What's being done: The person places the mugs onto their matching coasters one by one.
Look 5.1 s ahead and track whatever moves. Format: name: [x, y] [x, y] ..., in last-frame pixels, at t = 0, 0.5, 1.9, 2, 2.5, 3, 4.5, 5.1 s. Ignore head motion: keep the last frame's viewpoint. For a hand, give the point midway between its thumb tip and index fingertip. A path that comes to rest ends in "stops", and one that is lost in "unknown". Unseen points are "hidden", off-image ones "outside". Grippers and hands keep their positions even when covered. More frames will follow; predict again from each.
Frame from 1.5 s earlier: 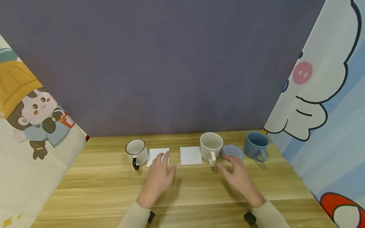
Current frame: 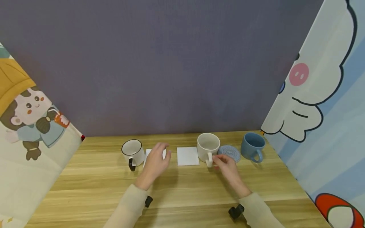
left hand: [171, 149] [174, 148] [179, 150] [180, 150] [181, 154] [181, 159] stops

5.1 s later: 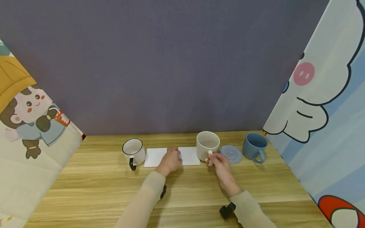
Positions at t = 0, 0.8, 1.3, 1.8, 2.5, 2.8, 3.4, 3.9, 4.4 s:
cream mug: [208, 146] [202, 144] [199, 145] [195, 145] [193, 145] [192, 145] stops
right hand: [210, 157] [206, 156] [203, 157] [200, 157] [196, 157] [194, 158] [192, 158] [190, 159] [194, 160]

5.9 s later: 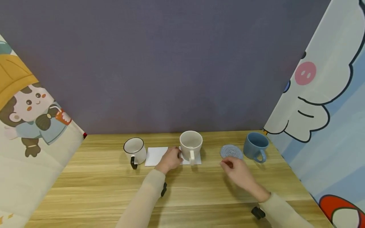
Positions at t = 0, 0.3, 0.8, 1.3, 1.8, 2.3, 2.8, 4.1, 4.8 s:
left hand: [183, 161] [183, 161] [183, 161] [183, 161] [183, 161] [183, 160] [183, 159] [183, 161] [179, 147]
right hand: [223, 164] [231, 160] [245, 155] [254, 153] [263, 150] [268, 153] [264, 154] stops

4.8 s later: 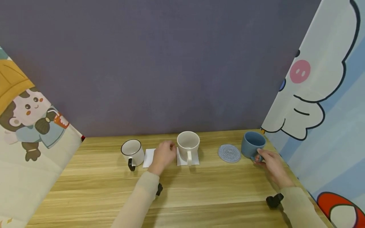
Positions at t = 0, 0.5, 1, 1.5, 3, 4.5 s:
left hand: [176, 148] [175, 140] [182, 133] [192, 134] [217, 137] [225, 149]

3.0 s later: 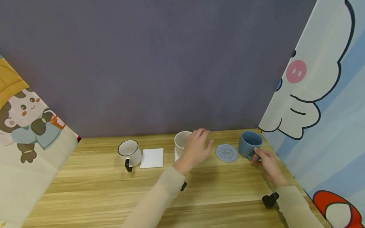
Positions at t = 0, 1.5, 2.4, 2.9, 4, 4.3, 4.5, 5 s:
left hand: [214, 137] [222, 149] [222, 153] [221, 156] stops

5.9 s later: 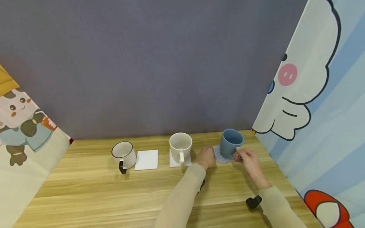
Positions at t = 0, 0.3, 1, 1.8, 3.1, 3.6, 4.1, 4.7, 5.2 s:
left hand: [215, 158] [215, 158] [215, 159] [215, 158] [215, 157] [214, 158] [212, 159] [206, 161] [197, 169]
right hand: [239, 153] [237, 153] [233, 154] stops

